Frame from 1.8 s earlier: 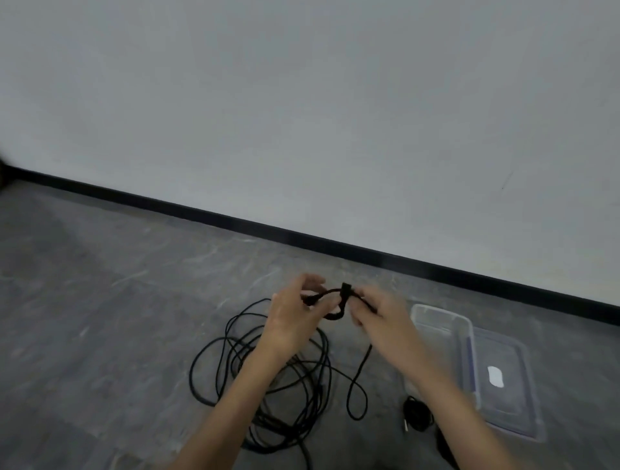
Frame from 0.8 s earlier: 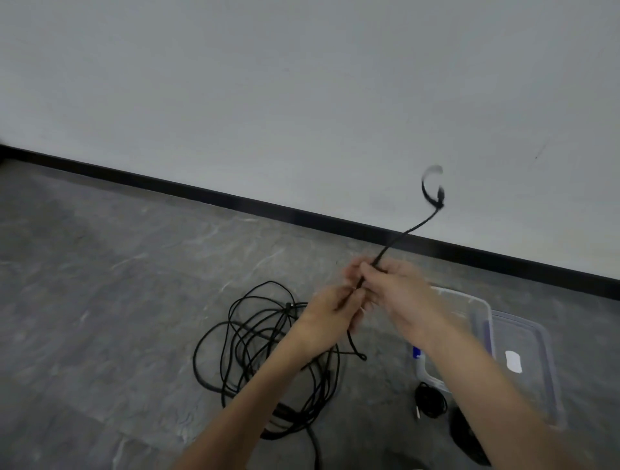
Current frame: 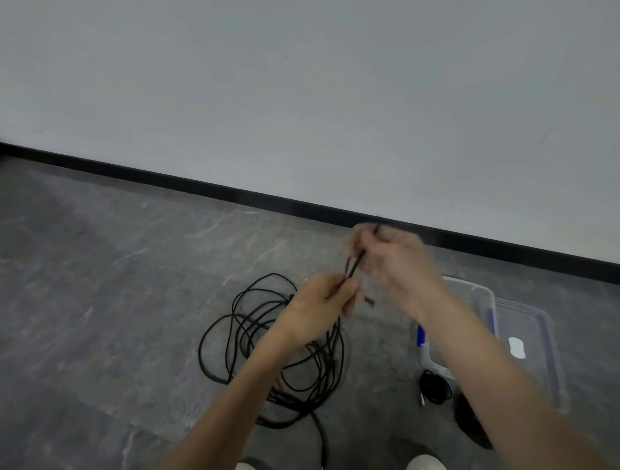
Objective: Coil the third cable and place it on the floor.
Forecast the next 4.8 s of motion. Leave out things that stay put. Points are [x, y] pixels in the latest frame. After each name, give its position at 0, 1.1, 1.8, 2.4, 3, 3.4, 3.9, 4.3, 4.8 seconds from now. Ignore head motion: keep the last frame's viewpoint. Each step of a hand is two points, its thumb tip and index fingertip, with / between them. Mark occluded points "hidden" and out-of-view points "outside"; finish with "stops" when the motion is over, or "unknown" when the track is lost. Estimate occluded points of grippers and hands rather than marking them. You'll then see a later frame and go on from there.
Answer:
black cable with strap: [353, 270] [340, 262] [350, 253] [352, 255] [344, 238] [352, 239] [344, 248] [356, 249] [365, 248]
left hand: [355, 280]/[356, 304] [346, 268]/[353, 283] [342, 265]/[348, 282] [353, 265]/[358, 281] [335, 263]/[342, 282] [343, 270]/[347, 288] [347, 264]/[355, 281] [343, 276]/[344, 290] [341, 281]/[343, 264]
right hand: [362, 235]/[349, 233] [346, 240]/[332, 245] [353, 223]/[342, 212] [356, 224]/[343, 230] [406, 185]/[396, 181] [430, 163]/[418, 160] [362, 214]/[348, 217] [421, 175]/[409, 174] [388, 188]/[377, 215]

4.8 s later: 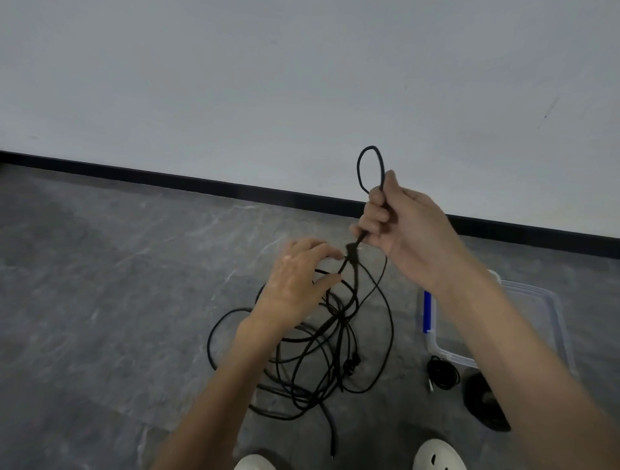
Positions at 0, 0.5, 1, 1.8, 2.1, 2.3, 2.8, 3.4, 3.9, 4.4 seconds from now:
black cable with strap: [362, 237] [370, 244] [359, 236] [345, 199] [354, 226] [351, 228] [365, 239] [366, 246] [363, 245] [366, 250]
left hand: [341, 272]/[342, 255] [364, 275]/[376, 290] [332, 272]/[339, 251] [321, 219]/[337, 217] [341, 244]/[349, 266] [347, 234]/[358, 260] [359, 255]/[365, 281] [355, 269]/[358, 295] [360, 270]/[369, 295] [369, 262]/[384, 287]
right hand: [384, 174]/[374, 202] [405, 163]/[396, 190] [443, 161]/[429, 181] [388, 172]/[386, 175] [417, 159]/[410, 154] [349, 206]/[337, 207] [398, 180]/[384, 181] [448, 145]/[434, 144] [451, 160]/[439, 160] [396, 204]/[380, 233]

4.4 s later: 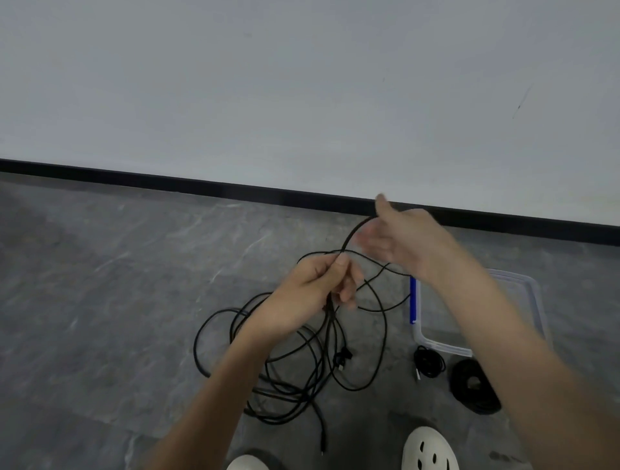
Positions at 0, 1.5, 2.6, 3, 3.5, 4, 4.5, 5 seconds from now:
black cable with strap: [345, 246] [307, 255] [342, 255] [321, 240] [304, 261] [319, 257] [327, 266] [327, 265]
left hand: [348, 258]/[363, 283] [303, 213]/[322, 202] [350, 238]/[364, 263] [324, 222]/[335, 214] [303, 221]/[321, 215] [329, 221]/[338, 269] [341, 234]/[359, 274] [341, 240]/[351, 265]
right hand: [374, 199]/[359, 228] [305, 276]/[307, 293] [352, 204]/[345, 224] [324, 250]/[334, 268] [311, 280]/[308, 293] [329, 246]/[327, 270] [334, 236]/[319, 236] [336, 231]/[325, 243]

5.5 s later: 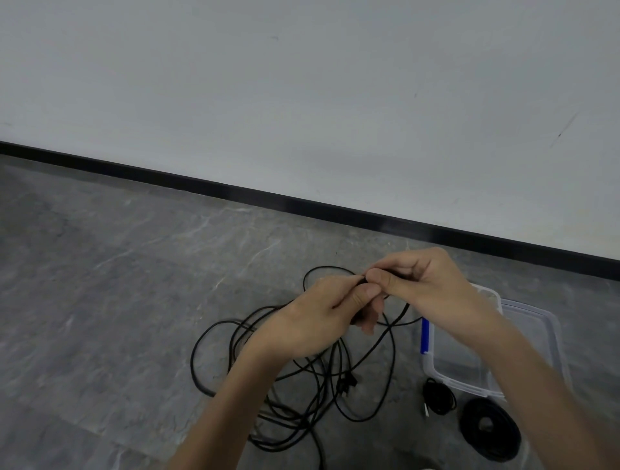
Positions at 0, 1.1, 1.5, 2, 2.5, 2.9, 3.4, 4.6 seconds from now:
black cable with strap: [357, 312] [327, 262] [312, 248] [343, 312] [352, 299] [347, 279] [343, 269] [353, 314]
left hand: [377, 282]/[381, 313] [328, 239]/[347, 247] [325, 249]/[335, 258] [358, 267]/[373, 319] [363, 269]/[375, 304] [347, 253]/[366, 271] [348, 246]/[370, 259] [367, 285]/[375, 324]
right hand: [370, 273]/[357, 278] [335, 316]/[323, 315] [330, 328]/[318, 328] [360, 283]/[360, 284] [373, 263]/[357, 254] [358, 271]/[342, 267] [341, 296]/[326, 269] [362, 278]/[358, 275]

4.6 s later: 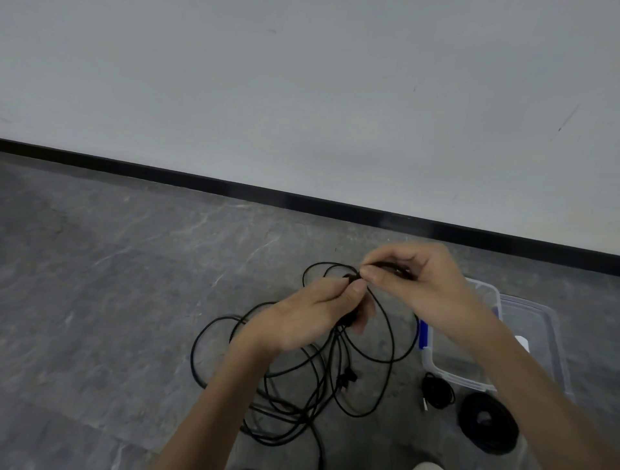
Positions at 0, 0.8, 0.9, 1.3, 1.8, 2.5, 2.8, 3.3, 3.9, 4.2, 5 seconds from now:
black cable with strap: [352, 308] [346, 271] [343, 266] [309, 243] [296, 230] [359, 288] [377, 295] [372, 285] [320, 235] [305, 234] [315, 245]
left hand: [366, 279]/[374, 318] [350, 248]/[371, 279] [343, 241]/[367, 268] [299, 211]/[325, 226] [314, 229]/[329, 246] [382, 297]/[377, 320] [396, 310]/[397, 328] [385, 282]/[398, 309] [340, 229]/[357, 236] [332, 230]/[340, 231] [343, 245]/[337, 268]
right hand: [360, 272]/[357, 269] [348, 267]/[333, 288] [344, 275]/[331, 294] [327, 310]/[319, 313] [333, 330]/[338, 335] [381, 250]/[371, 258] [386, 258]/[380, 259] [371, 263]/[356, 274] [332, 299]/[311, 284] [329, 311]/[319, 314] [339, 295]/[330, 301]

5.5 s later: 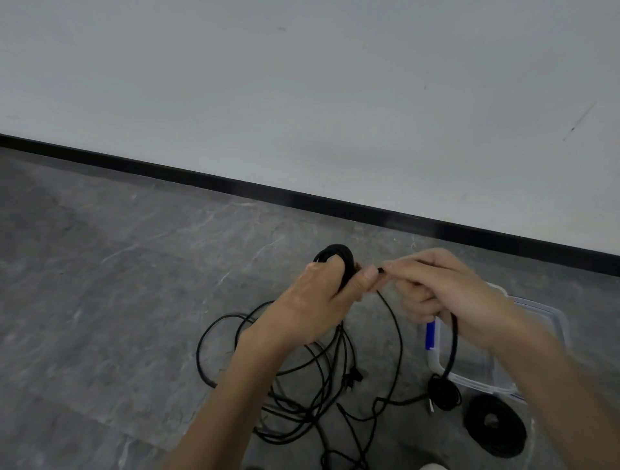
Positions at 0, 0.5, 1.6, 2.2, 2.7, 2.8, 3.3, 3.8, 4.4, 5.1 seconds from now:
black cable with strap: [341, 263] [363, 301] [343, 246] [310, 231] [347, 267] [352, 278] [357, 311] [362, 294] [355, 267] [331, 240]
left hand: [374, 268]/[351, 295] [385, 299]/[377, 331] [345, 223]/[361, 225] [340, 235]/[344, 230] [382, 260]/[359, 302] [383, 272]/[373, 312] [375, 281]/[391, 315] [371, 264]/[394, 303] [350, 233]/[384, 264] [315, 213]/[351, 220]
right hand: [378, 264]/[368, 294] [380, 268]/[377, 270] [344, 277]/[351, 303] [338, 298]/[319, 299] [358, 270]/[356, 300] [357, 275]/[358, 299] [369, 273]/[367, 269] [385, 259]/[365, 261] [359, 286]/[351, 290] [345, 319]/[342, 327]

